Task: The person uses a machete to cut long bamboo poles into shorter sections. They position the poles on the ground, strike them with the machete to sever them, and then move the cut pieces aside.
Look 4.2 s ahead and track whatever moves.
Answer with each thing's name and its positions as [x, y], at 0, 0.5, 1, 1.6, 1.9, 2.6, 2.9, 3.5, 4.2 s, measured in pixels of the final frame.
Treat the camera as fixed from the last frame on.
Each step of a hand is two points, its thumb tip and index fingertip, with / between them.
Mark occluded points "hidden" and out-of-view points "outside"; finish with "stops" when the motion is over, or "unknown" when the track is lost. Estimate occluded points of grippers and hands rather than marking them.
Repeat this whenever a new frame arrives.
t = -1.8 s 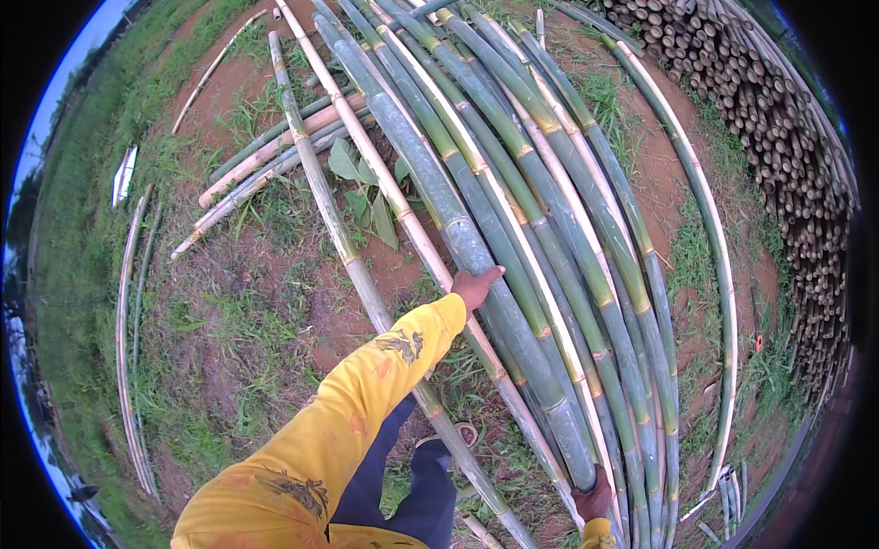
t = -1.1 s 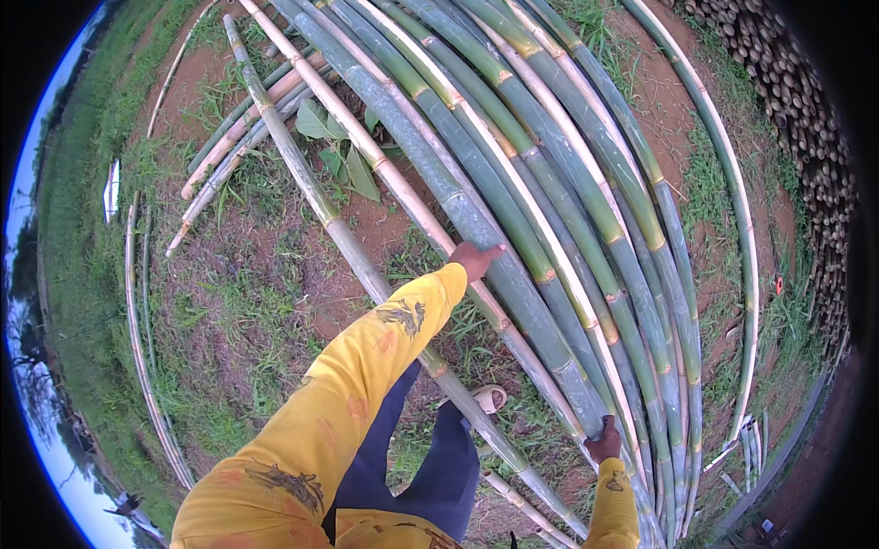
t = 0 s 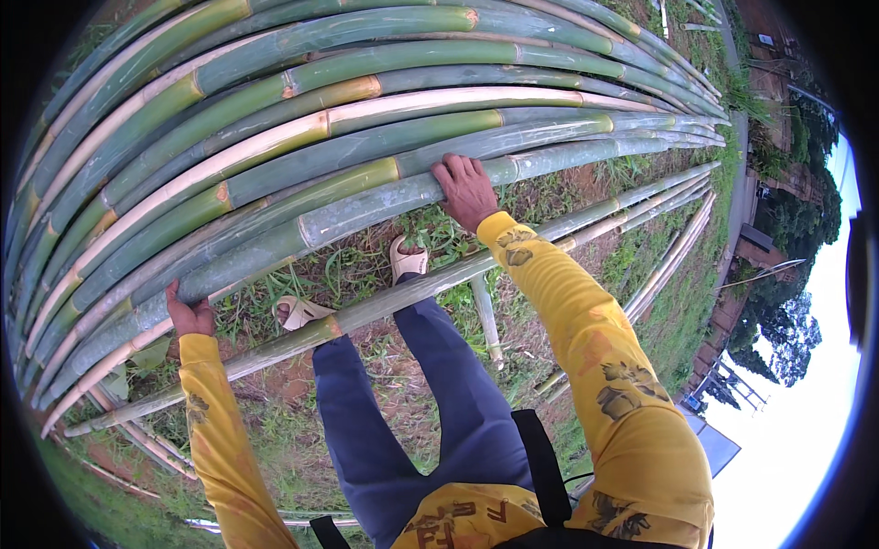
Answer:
grey-green cut bamboo pole: [309, 229] [299, 236] [259, 255] [460, 173] stops
left hand: [172, 276]/[179, 274] [183, 273]/[192, 274] [204, 278]/[215, 276] [268, 297]/[250, 292] [288, 358]/[284, 349] [323, 418]/[325, 421] [428, 364]/[417, 361] [436, 426]/[434, 424] [504, 409]/[487, 407]
right hand: [445, 190]/[435, 171] [454, 193]/[439, 159] [442, 187]/[441, 170] [498, 284]/[497, 266] [500, 378]/[500, 367] [513, 362]/[514, 357] [512, 403]/[512, 399] [569, 391]/[567, 386] [618, 294]/[618, 290]

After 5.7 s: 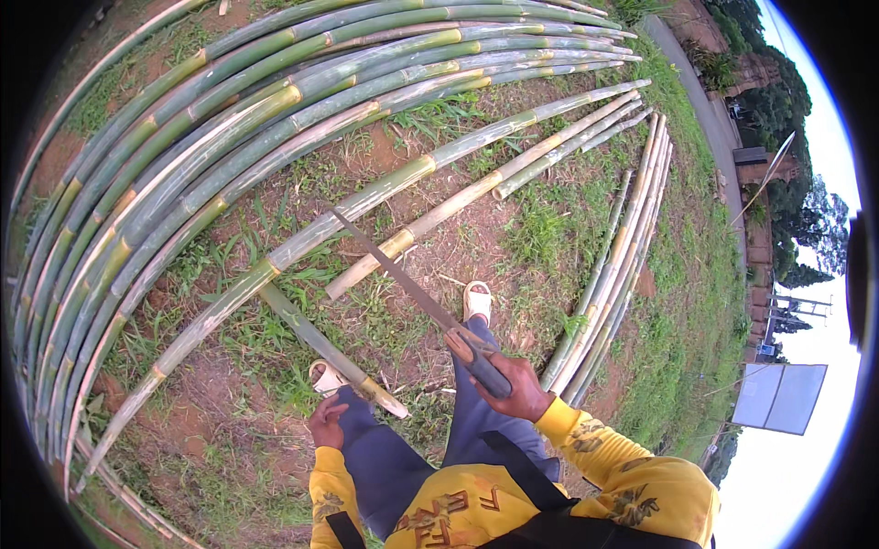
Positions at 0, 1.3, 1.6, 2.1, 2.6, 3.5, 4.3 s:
hand saw with grey and orange handle: [429, 305] hidden hidden [221, 446] [121, 462] [98, 517] [97, 491]
left hand: [332, 410]/[335, 397] [316, 530]/[314, 526] [284, 527]/[286, 516] [205, 535]/[204, 529] [202, 539]/[200, 532] [148, 539]/[148, 533] unknown
right hand: [478, 383]/[480, 358] [422, 458]/[433, 449] [344, 460]/[351, 450] [230, 470]/[230, 464] [114, 471]/[110, 472] unknown

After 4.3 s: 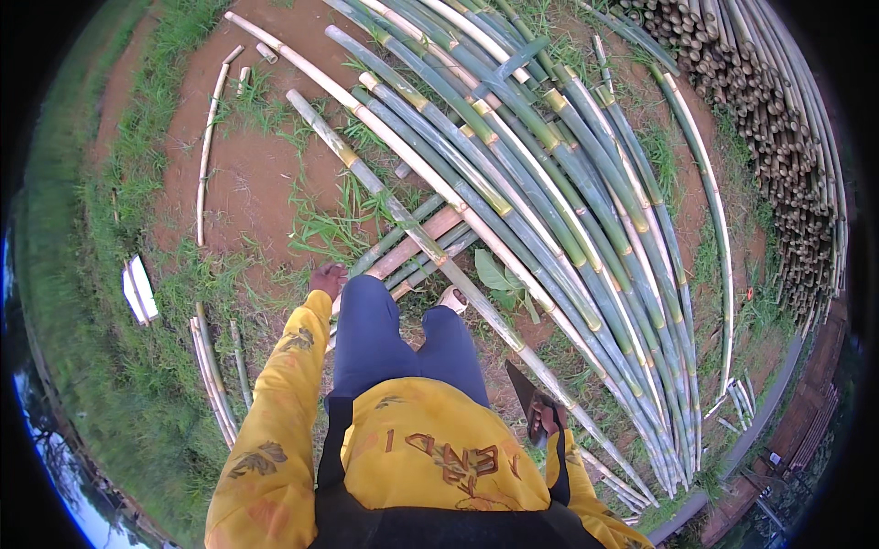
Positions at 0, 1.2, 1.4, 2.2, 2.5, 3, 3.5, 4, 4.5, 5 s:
hand saw with grey and orange handle: [529, 399] [464, 401] [468, 383] [464, 377] [468, 384] [464, 381] [435, 458] [449, 468] [464, 489] [518, 525]
left hand: [339, 265]/[342, 265] [362, 91]/[360, 96] [362, 93]/[360, 98] [358, 87]/[358, 89] [354, 87]/[354, 89] [295, 172]/[297, 167] [411, 231]/[402, 238] [481, 317]/[480, 312] [584, 395]/[584, 393] [552, 423]/[548, 417]
right hand: [533, 406]/[532, 400] [448, 407]/[471, 383] [444, 386]/[476, 373] [450, 390]/[469, 361] [454, 395]/[477, 367] [443, 393]/[453, 398] [420, 458]/[419, 464] [431, 472]/[435, 473] [460, 495]/[451, 494] [515, 528]/[512, 529]

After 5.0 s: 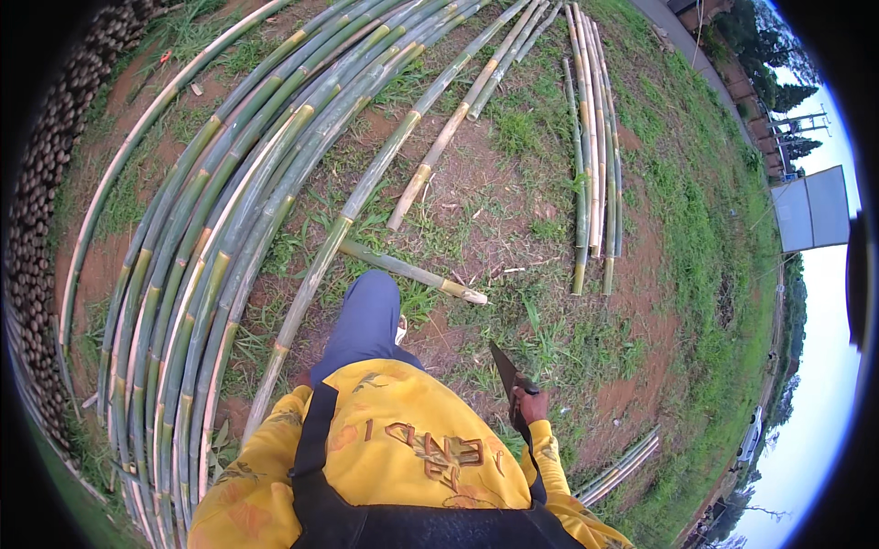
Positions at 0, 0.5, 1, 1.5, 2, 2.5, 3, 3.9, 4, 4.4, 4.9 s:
hand saw with grey and orange handle: [510, 379] [553, 209] [488, 41] [429, 27] [411, 52] [407, 50] [407, 56] [403, 66] stops
grey-green cut bamboo pole: [233, 281] [233, 281] [233, 281] [233, 281] [354, 81] [328, 130] [337, 100] stops
left hand: [316, 376]/[314, 378] [370, 241]/[371, 246] [507, 190]/[502, 193] [561, 134]/[558, 139] [387, 83]/[378, 71] [360, 86]/[356, 83] [352, 84]/[349, 72] stops
right hand: [515, 387]/[518, 391] [565, 230]/[564, 231] [522, 67]/[523, 67] [455, 38]/[458, 37] [434, 67]/[438, 65] [436, 69]/[436, 68] [431, 73]/[434, 72] [423, 83]/[428, 80] stops

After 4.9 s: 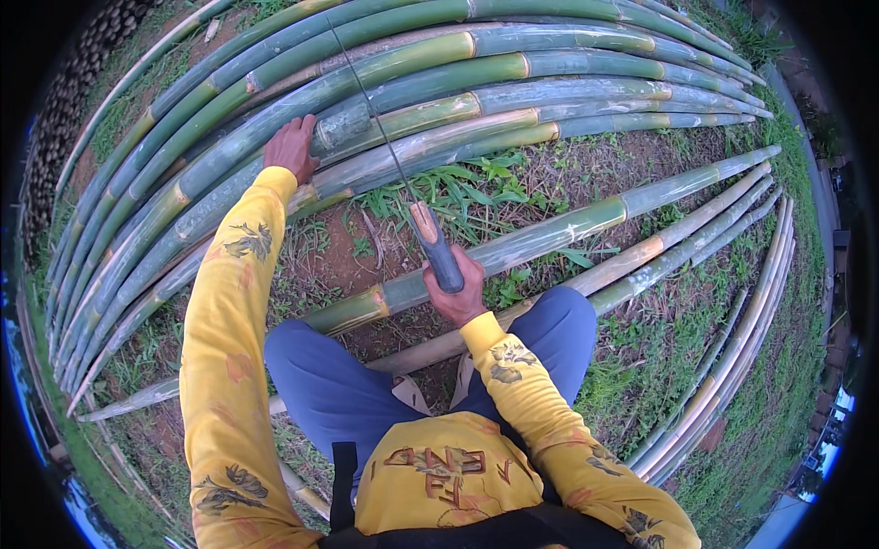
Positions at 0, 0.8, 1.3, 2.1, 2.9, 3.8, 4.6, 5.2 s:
hand saw with grey and orange handle: [407, 185] [402, 181] [399, 153] [382, 106] [392, 143] [379, 114] [372, 93] [406, 179]
grey-green cut bamboo pole: [192, 229] [178, 217] stops
long green bamboo pole with yellow nodes: [251, 136] [251, 136] [243, 142] [248, 146] [241, 145] [241, 147] [246, 144] [237, 147]
left hand: [314, 159]/[311, 124] [329, 142]/[319, 108] [336, 110]/[300, 96] [341, 109]/[305, 97] [334, 112]/[297, 98] [319, 88]/[298, 102] [317, 83]/[305, 99] [304, 84]/[293, 102]
right hand: [426, 267]/[441, 262] [422, 268]/[433, 263] [422, 242]/[427, 234] [404, 184]/[406, 173] [419, 234]/[419, 218] [404, 200]/[406, 185] [406, 183]/[405, 168] [430, 275]/[429, 251]

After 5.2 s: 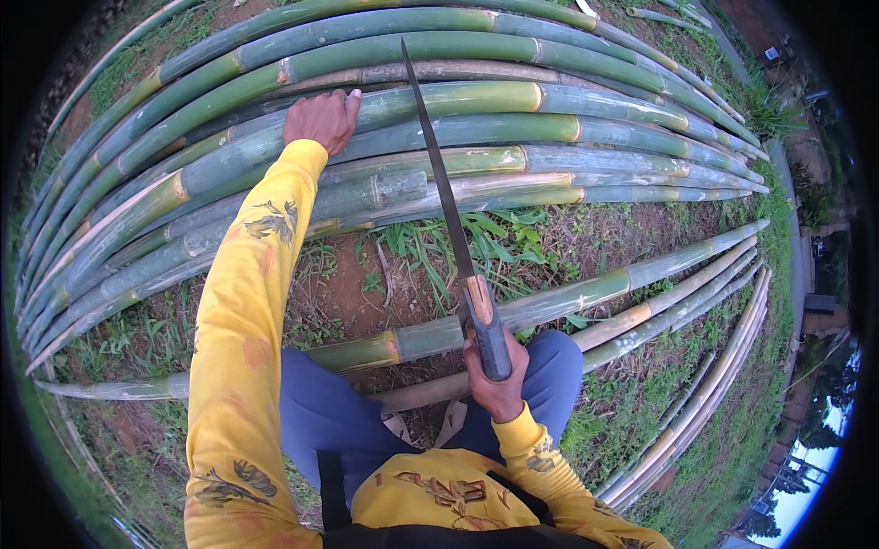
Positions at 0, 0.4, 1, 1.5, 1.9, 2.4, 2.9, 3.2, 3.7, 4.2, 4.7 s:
hand saw with grey and orange handle: [459, 240] [459, 237] [449, 208] [441, 190] [445, 225] [463, 218] [591, 250] [572, 166] [617, 304] [650, 391] [583, 279]
long green bamboo pole with yellow nodes: [261, 145] [260, 149] [256, 154] [268, 149] [260, 166] [256, 166] [237, 193] [232, 203] [232, 199] [235, 216] [238, 246]
left hand: [356, 94]/[335, 108] [359, 98]/[340, 113] [370, 134]/[337, 103] [348, 149]/[341, 110] [355, 167]/[352, 128] [342, 172]/[348, 136] [343, 196]/[359, 159] [353, 199]/[368, 158] [338, 199]/[353, 162] [348, 217]/[363, 167] [372, 226]/[378, 183]
right hand: [468, 344]/[472, 321] [472, 342]/[476, 326] [454, 293]/[462, 281] [454, 292]/[462, 256] [454, 316]/[467, 301] [495, 322]/[504, 306] [698, 464]/[716, 441] [665, 368]/[663, 329] [681, 512]/[690, 475] outside/[713, 519] [665, 466]/[665, 446]

